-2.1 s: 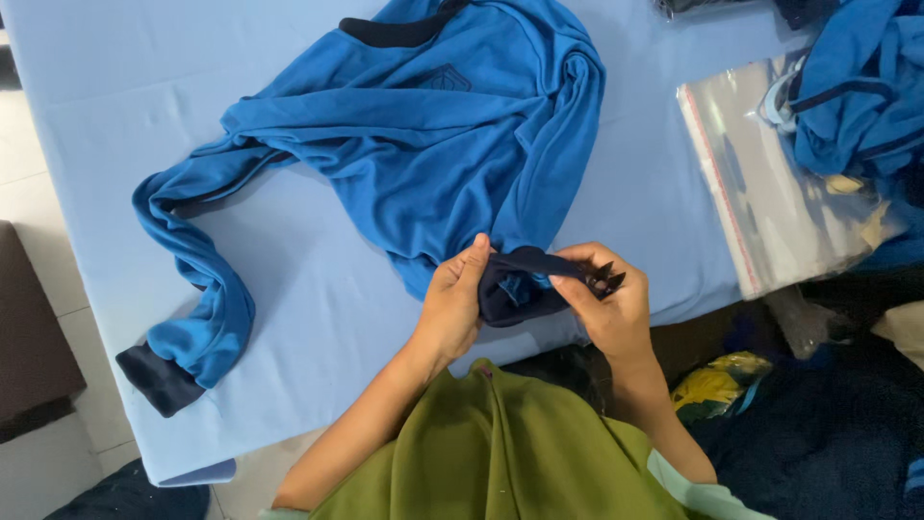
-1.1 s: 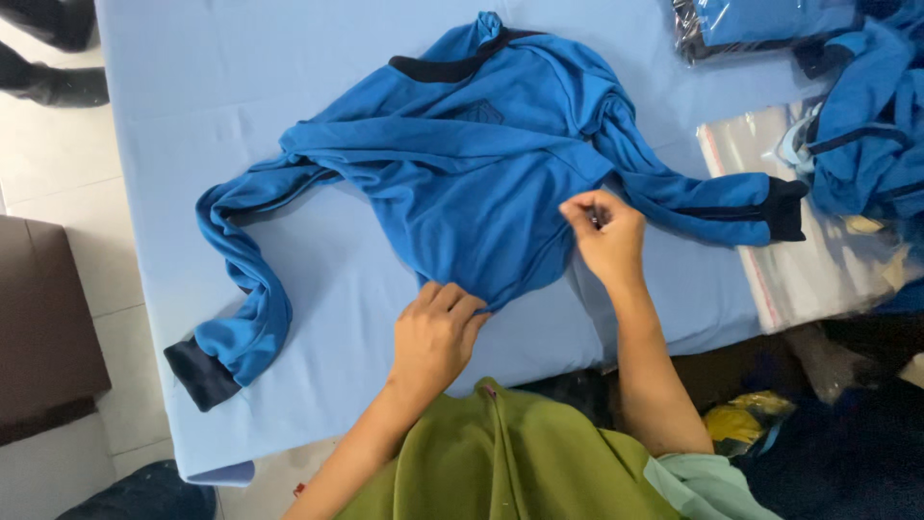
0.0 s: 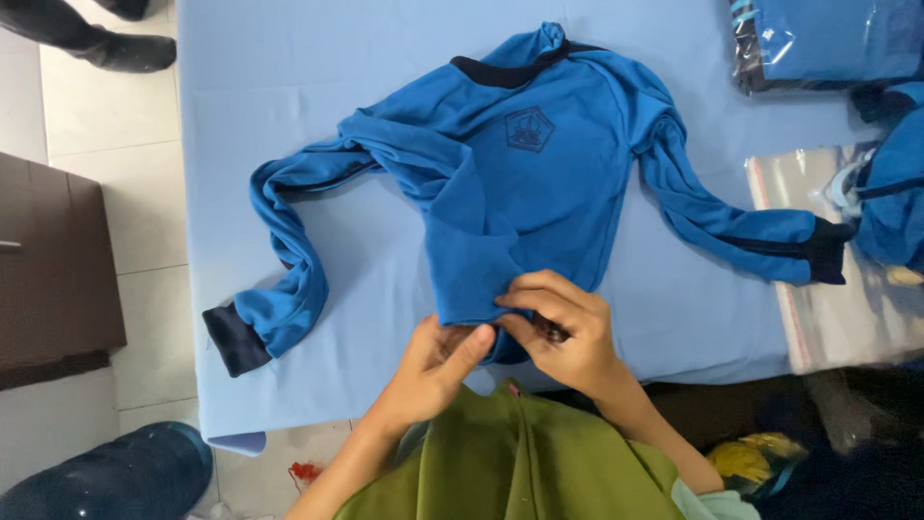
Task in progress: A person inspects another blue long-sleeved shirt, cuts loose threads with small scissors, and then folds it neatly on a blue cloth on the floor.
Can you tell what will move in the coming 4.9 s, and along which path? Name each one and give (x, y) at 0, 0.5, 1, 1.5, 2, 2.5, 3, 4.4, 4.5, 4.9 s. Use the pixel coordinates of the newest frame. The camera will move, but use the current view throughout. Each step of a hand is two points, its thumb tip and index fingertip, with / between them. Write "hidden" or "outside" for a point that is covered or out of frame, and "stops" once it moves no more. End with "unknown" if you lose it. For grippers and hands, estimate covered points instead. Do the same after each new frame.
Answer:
blue long-sleeved shirt: (520, 188) (508, 192) (498, 196) (484, 199) (445, 208) (453, 201) (464, 192) (462, 201) (464, 210) (465, 213)
small dark thread scissors: (550, 329) (553, 301) (606, 243) (514, 262) (693, 219) (651, 250) (671, 249) (683, 276) (716, 268) (730, 265)
left hand: (489, 338)/(472, 351) (468, 320)/(471, 334) (421, 309)/(415, 362) (324, 319)/(327, 312) (174, 297)/(89, 217) (261, 274)/(248, 263) (272, 268)/(261, 253) (255, 297)/(277, 289) (226, 299)/(261, 299) (192, 323)/(210, 267)
right hand: (495, 324)/(501, 310) (504, 331)/(525, 324) (568, 232)/(571, 259) (487, 279)/(499, 248) (661, 252)/(650, 234) (610, 268)/(621, 261) (621, 254)/(629, 244) (641, 285)/(652, 281) (672, 268)/(685, 271) (684, 264)/(696, 273)

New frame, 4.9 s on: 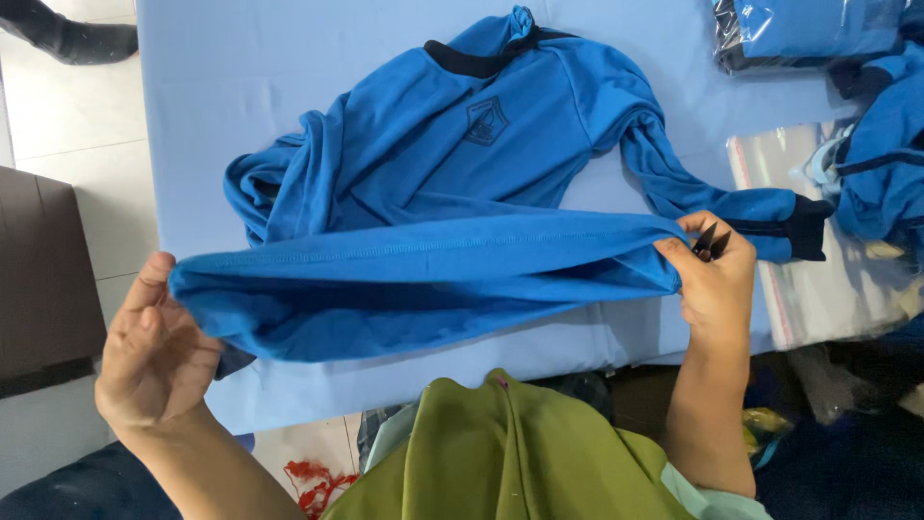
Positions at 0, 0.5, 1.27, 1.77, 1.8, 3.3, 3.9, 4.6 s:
blue long-sleeved shirt: (440, 202) (440, 264) (478, 263) (486, 304) (487, 304) (459, 313) stops
small dark thread scissors: (709, 246) (858, 421) (801, 228) (658, 290) (656, 289) (544, 256) (465, 182) (485, 262)
left hand: (157, 326)/(175, 267) (74, 511)/(88, 491) (259, 307)/(276, 297) (420, 350)/(424, 315) (445, 364)/(447, 320) (404, 304)/(401, 298) stops
right hand: (665, 246)/(676, 255) (738, 400)/(727, 387) (742, 227)/(753, 216) (623, 313)/(621, 297) (595, 333)/(589, 310) (513, 254)/(524, 286) (445, 187)/(453, 193) (472, 260)/(478, 272)

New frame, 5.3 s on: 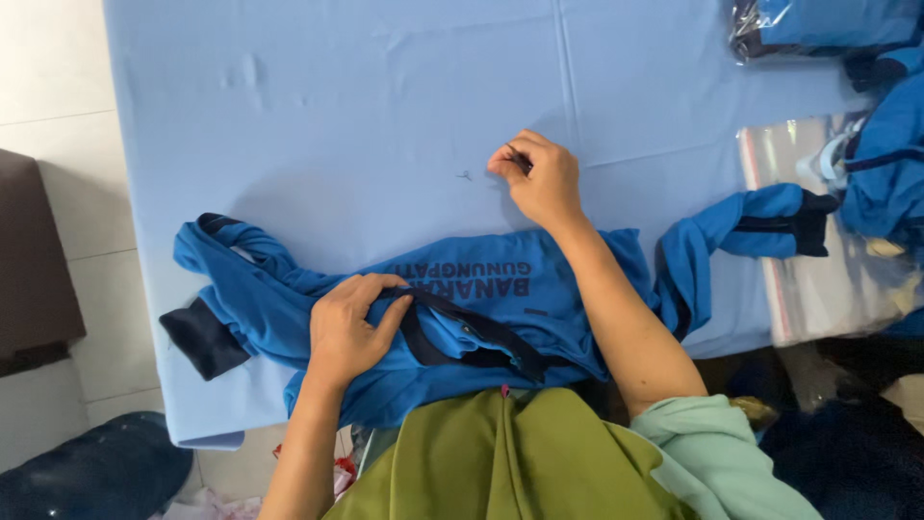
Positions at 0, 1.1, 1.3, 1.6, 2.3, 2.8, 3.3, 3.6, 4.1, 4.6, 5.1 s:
small dark thread scissors: (518, 159) (517, 224) (497, 237) (588, 233) (650, 343) (538, 246) (539, 255) (538, 256) (542, 256) (529, 287) (509, 265)
left hand: (408, 305)/(406, 296) (404, 301)/(401, 291) (403, 298)/(401, 290) (401, 299)/(398, 289) (448, 275)/(457, 266) (465, 292)/(450, 306) (492, 274)/(487, 262) (478, 267)/(481, 271) (487, 271)/(486, 267) (483, 272)/(484, 268) (470, 269)/(475, 275)
right hand: (491, 171)/(501, 176) (485, 234)/(495, 240) (497, 228)/(499, 246) (571, 232)/(582, 253) (591, 355)/(598, 349) (506, 254)/(509, 261) (510, 255)/(506, 277) (510, 250)/(509, 274) (511, 250)/(514, 276) (508, 292)/(498, 278) (506, 281)/(522, 278)

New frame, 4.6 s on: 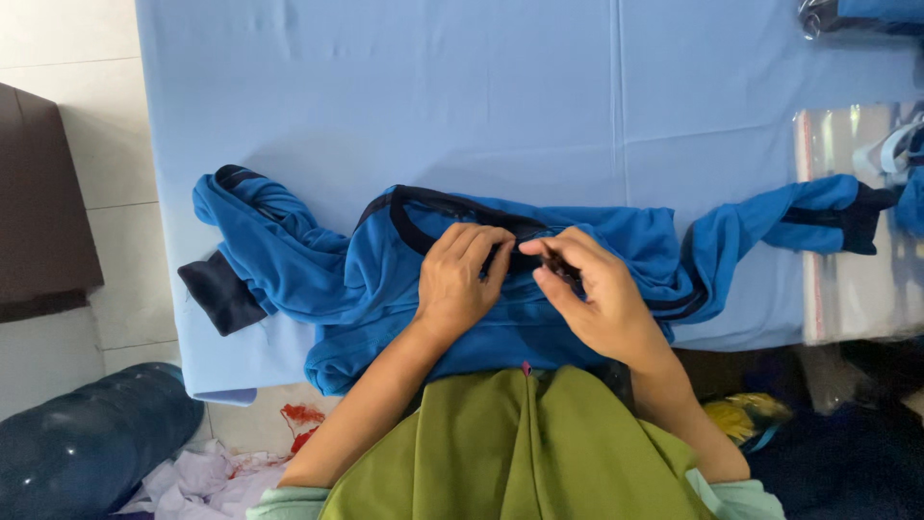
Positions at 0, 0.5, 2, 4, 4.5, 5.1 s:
blue long-sleeved shirt: (513, 296) (509, 297) (507, 285) (591, 118) (630, 93) (685, 57)
small dark thread scissors: (560, 266) (536, 242) (658, 207) hidden hidden outside
left hand: (511, 248)/(512, 244) (498, 243)/(502, 250) (475, 312)/(461, 247) outside unknown
right hand: (538, 270)/(528, 255) (532, 259)/(548, 258) (631, 206)/(613, 199) unknown

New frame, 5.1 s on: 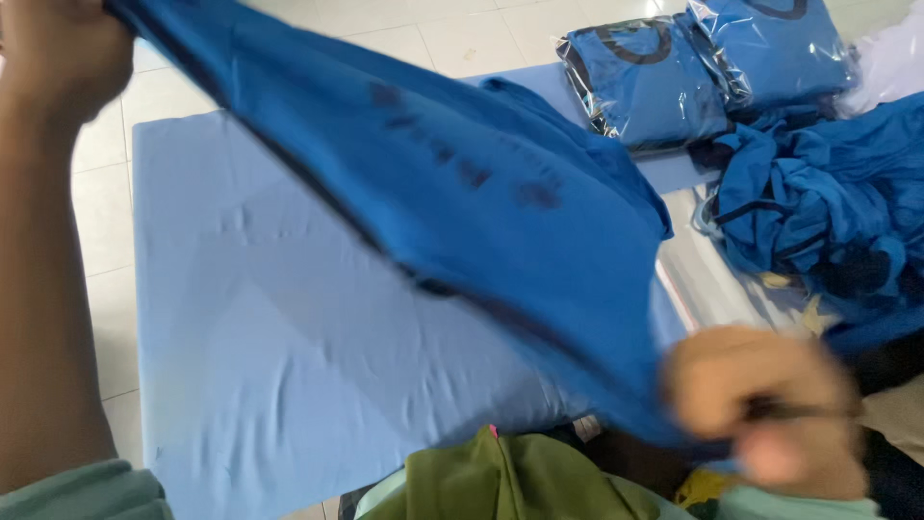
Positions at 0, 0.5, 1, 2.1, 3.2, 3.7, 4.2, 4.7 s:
blue long-sleeved shirt: (484, 195) (406, 261) (388, 268) (396, 282) (404, 266) (404, 249) (418, 276) (393, 254)
small dark thread scissors: (772, 409) (390, 391) (701, 271) (698, 286) stops
left hand: (119, 21)/(126, 39) (171, 268)/(142, 230) (232, 413)/(212, 416) (192, 489)/(198, 500) (210, 136)/(218, 170) (167, 102)/(161, 93) (184, 237)/(155, 242) (184, 379)/(189, 392)
right hand: (776, 444)/(753, 429) (388, 410)/(372, 388) (705, 287)/(709, 270) (675, 301)/(669, 302) (507, 120)/(512, 120) (555, 68)/(556, 74) (558, 140)/(569, 134) (580, 195)/(592, 195)

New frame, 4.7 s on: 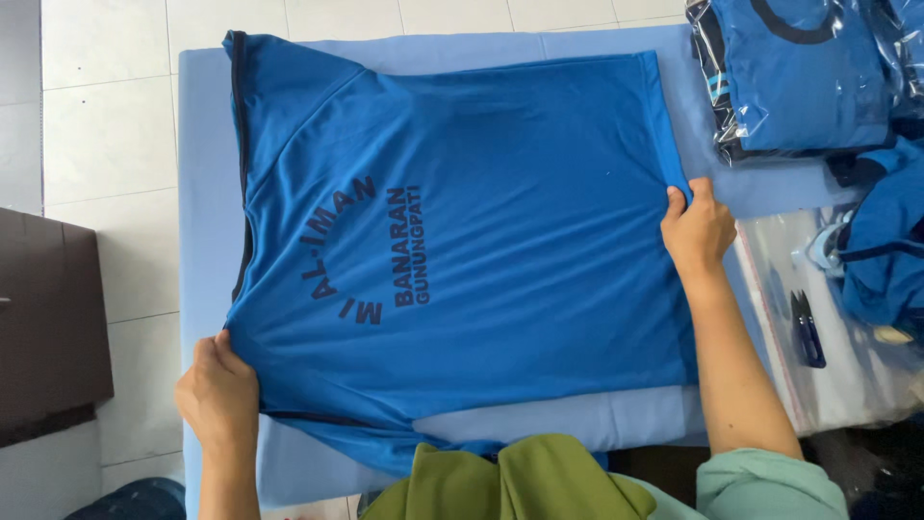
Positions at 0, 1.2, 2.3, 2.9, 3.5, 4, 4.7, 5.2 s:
blue long-sleeved shirt: (455, 238) (465, 253) (453, 247) (466, 240) (461, 239) (469, 248) (467, 247) (464, 255)
left hand: (226, 346)/(230, 357) (333, 415)/(282, 356) (243, 285)/(230, 295) (235, 282)/(227, 292) (237, 282)/(228, 292) (241, 280)/(228, 288) outside/(462, 493) outside
right hand: (678, 199)/(692, 200) (471, 160)/(480, 164) (378, 157)/(383, 153) (253, 300)/(260, 303) (348, 305)/(369, 320) (501, 377)/(508, 400) (703, 498)/outside (736, 393)/(721, 390)

